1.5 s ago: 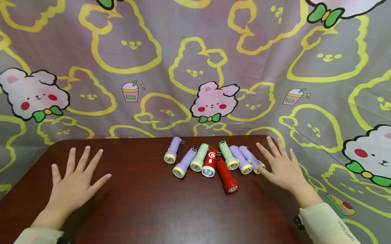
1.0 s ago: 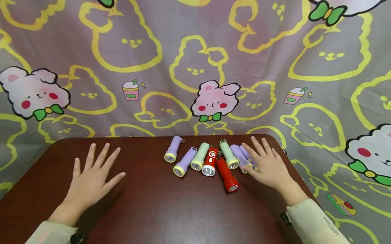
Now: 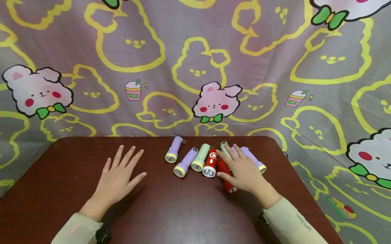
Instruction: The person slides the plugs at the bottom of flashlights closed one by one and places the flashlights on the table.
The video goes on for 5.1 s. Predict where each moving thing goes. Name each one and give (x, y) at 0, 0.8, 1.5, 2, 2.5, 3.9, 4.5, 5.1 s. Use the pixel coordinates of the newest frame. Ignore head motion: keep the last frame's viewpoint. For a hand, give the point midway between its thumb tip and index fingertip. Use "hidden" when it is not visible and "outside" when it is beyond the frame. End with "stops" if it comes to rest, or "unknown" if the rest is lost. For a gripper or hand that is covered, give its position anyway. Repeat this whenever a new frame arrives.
purple flashlight with yellow rim: (186, 163) (186, 163) (186, 163) (186, 163) (186, 163) (186, 163) (186, 163) (177, 160)
left hand: (144, 162) (150, 157) (155, 149) (161, 145) (165, 142) (172, 149) (171, 147) (169, 145)
right hand: (217, 163) (197, 157) (188, 153) (180, 153) (177, 153) (175, 153) stops

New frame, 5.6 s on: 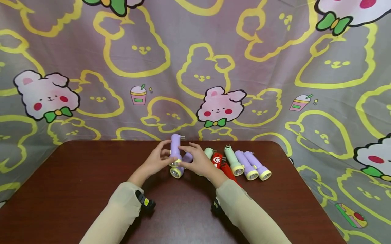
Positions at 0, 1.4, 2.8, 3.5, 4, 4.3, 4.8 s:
purple flashlight with yellow rim: (175, 150) (178, 152) (184, 168) (188, 175) (189, 176) stops
left hand: (174, 149) (176, 154) (182, 171) (185, 178) (187, 179) stops
right hand: (178, 156) (180, 162) (189, 179) (199, 162) (193, 162) stops

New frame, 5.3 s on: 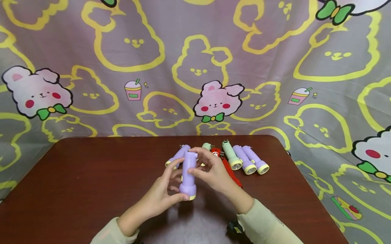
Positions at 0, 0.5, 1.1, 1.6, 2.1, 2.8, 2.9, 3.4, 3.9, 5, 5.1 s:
purple flashlight with yellow rim: (189, 176) (187, 175) (170, 176) (155, 176) (141, 180) (124, 189) (124, 189) (120, 190) stops
left hand: (186, 178) (182, 177) (165, 179) (150, 178) (135, 180) (119, 187) (119, 188) (115, 188) (117, 188) (114, 187) (113, 186)
right hand: (188, 162) (185, 161) (169, 165) (154, 164) (141, 166) (126, 174) (126, 175) (122, 176) (124, 178) (129, 176) (132, 175)

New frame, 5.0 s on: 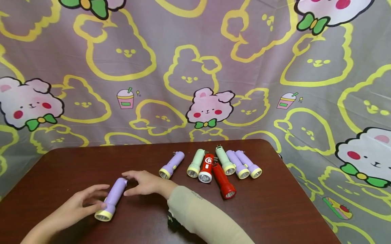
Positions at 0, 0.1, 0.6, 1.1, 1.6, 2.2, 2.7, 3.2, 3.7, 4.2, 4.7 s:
left hand: (105, 196) (105, 195) (107, 186) (120, 178) (140, 169) (160, 163) (168, 163) (169, 166) (169, 169) stops
right hand: (122, 184) (124, 183) (140, 172) (165, 165) (176, 159) (182, 155) (181, 154) (180, 156) (177, 156) (175, 154) (174, 154)

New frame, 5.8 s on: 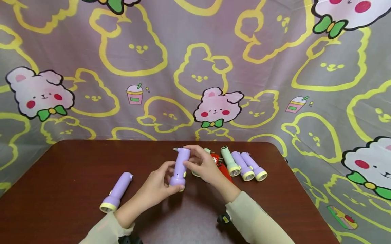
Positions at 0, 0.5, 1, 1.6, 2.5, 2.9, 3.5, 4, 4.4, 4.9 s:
purple flashlight with yellow rim: (180, 169) (182, 174) (184, 175) (184, 179) (185, 181) (185, 179) (184, 179) (182, 177) (179, 177) (177, 180)
left hand: (181, 176) (181, 181) (183, 182) (184, 185) (184, 186) (184, 184) (183, 184) (180, 183) stops
right hand: (183, 156) (183, 159) (183, 161) (184, 166) (184, 167) (186, 166) (186, 165) (184, 164) (181, 164) (179, 166)

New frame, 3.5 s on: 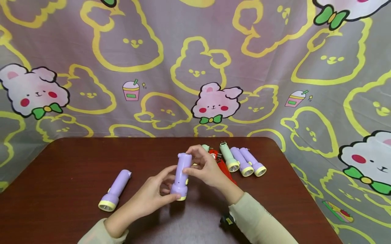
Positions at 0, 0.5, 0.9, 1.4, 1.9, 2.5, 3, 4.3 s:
purple flashlight with yellow rim: (181, 176) (180, 175) (177, 175) (175, 177) (172, 180) (170, 181) (161, 181) (135, 185)
left hand: (181, 181) (178, 180) (177, 179) (176, 181) (172, 184) (169, 185) (160, 185) (135, 189)
right hand: (184, 163) (182, 161) (179, 161) (177, 163) (174, 165) (181, 165) (183, 165) (226, 168)

